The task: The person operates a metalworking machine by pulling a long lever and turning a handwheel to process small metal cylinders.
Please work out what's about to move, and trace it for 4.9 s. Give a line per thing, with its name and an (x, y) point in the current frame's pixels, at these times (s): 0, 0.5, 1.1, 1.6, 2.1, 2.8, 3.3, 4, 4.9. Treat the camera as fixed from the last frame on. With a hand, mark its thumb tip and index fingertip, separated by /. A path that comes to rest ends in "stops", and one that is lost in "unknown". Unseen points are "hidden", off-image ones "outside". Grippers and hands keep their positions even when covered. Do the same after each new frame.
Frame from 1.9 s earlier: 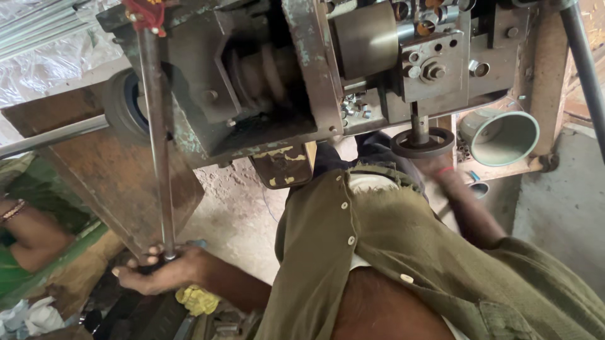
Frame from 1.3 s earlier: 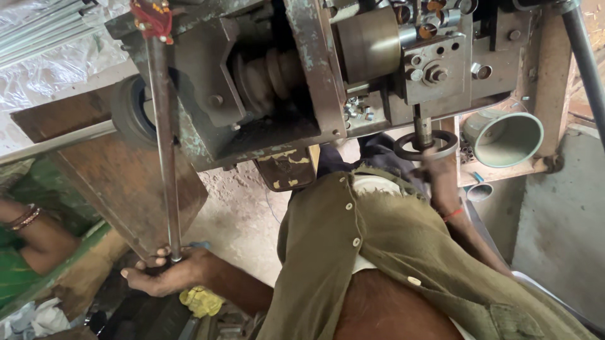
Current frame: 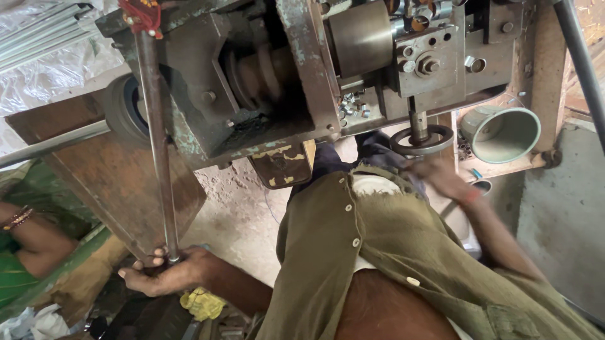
right hand: (418, 163)/(410, 166) (399, 157)/(398, 159) (452, 134)/(429, 136) (471, 126)/(442, 148) (439, 150)/(431, 149) (417, 161)/(409, 162) (448, 134)/(428, 139) (456, 131)/(435, 152) (412, 149)/(404, 145)

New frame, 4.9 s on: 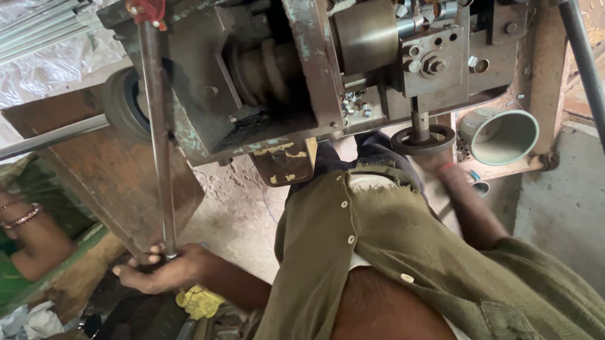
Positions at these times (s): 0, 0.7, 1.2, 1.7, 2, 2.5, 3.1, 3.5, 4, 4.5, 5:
right hand: (411, 149)/(404, 145) (453, 134)/(429, 135) (473, 125)/(438, 141) (419, 141)/(418, 135) (397, 153)/(398, 154) (419, 154)/(413, 153) (467, 126)/(434, 127) (466, 126)/(436, 137) (431, 150)/(425, 149) (418, 143)/(411, 136) (401, 152)/(398, 143)

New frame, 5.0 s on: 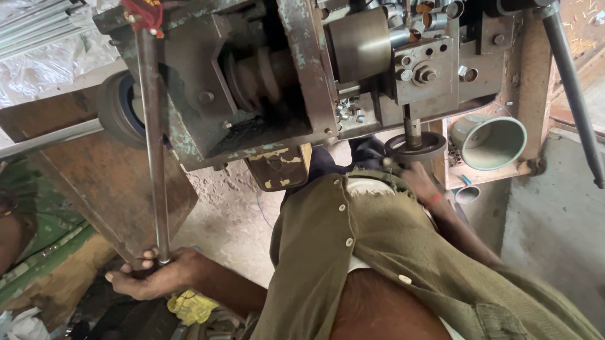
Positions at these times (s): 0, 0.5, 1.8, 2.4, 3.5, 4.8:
right hand: (397, 157)/(394, 149) (462, 134)/(430, 141) (398, 152)/(399, 150) (423, 148)/(411, 155) (429, 154)/(423, 159) (461, 134)/(431, 134)

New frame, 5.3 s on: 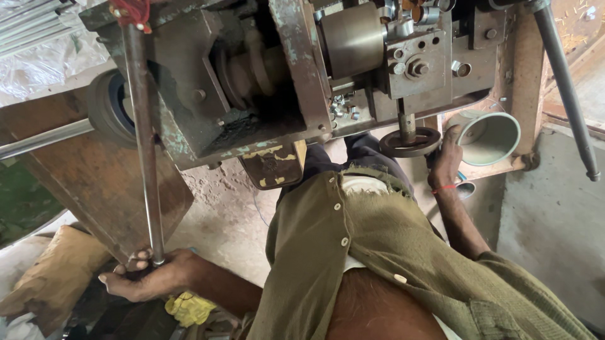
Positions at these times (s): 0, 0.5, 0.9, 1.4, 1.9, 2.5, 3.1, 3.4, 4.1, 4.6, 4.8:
left hand: (102, 282)/(123, 271) (105, 280)/(124, 271) (125, 284)/(135, 274) (100, 284)/(121, 274) (100, 284)/(124, 274) (102, 282)/(124, 273) (113, 282)/(129, 271) (101, 283)/(123, 273) stops
right hand: (459, 127)/(432, 148) (421, 150)/(415, 149) (409, 151)/(407, 146) (413, 151)/(407, 145) (456, 134)/(422, 136) (387, 151)/(386, 149) (408, 150)/(404, 145) (411, 160)/(406, 158) (452, 134)/(423, 135) (402, 153)/(404, 147) (406, 147)/(402, 146)

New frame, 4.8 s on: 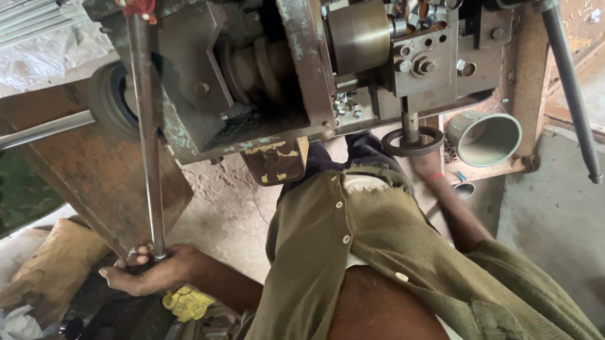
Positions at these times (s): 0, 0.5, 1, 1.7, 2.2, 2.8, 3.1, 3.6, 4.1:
left hand: (104, 277)/(122, 266) (116, 279)/(134, 265) (100, 278)/(124, 267) stops
right hand: (407, 143)/(404, 143) (410, 147)/(405, 142) (403, 147)/(402, 139) (457, 127)/(427, 138) (422, 147)/(416, 149) (390, 156)/(385, 146) (411, 145)/(409, 139) (456, 130)/(425, 132) (439, 134)/(419, 156)

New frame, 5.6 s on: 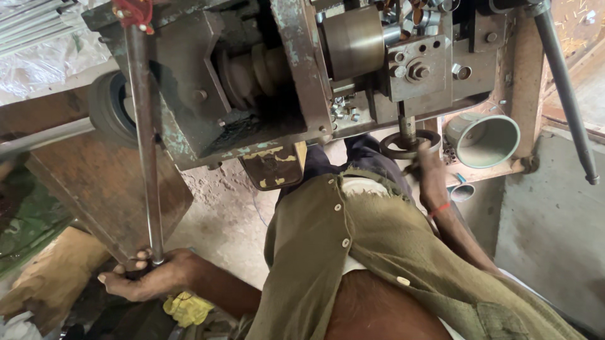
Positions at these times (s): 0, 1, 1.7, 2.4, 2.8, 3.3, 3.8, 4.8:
right hand: (420, 145)/(405, 149) (396, 147)/(395, 142) (392, 158)/(382, 154) (448, 134)/(420, 136) (456, 131)/(429, 151) (418, 150)/(413, 149) (401, 151)/(397, 148) (456, 136)/(425, 145)

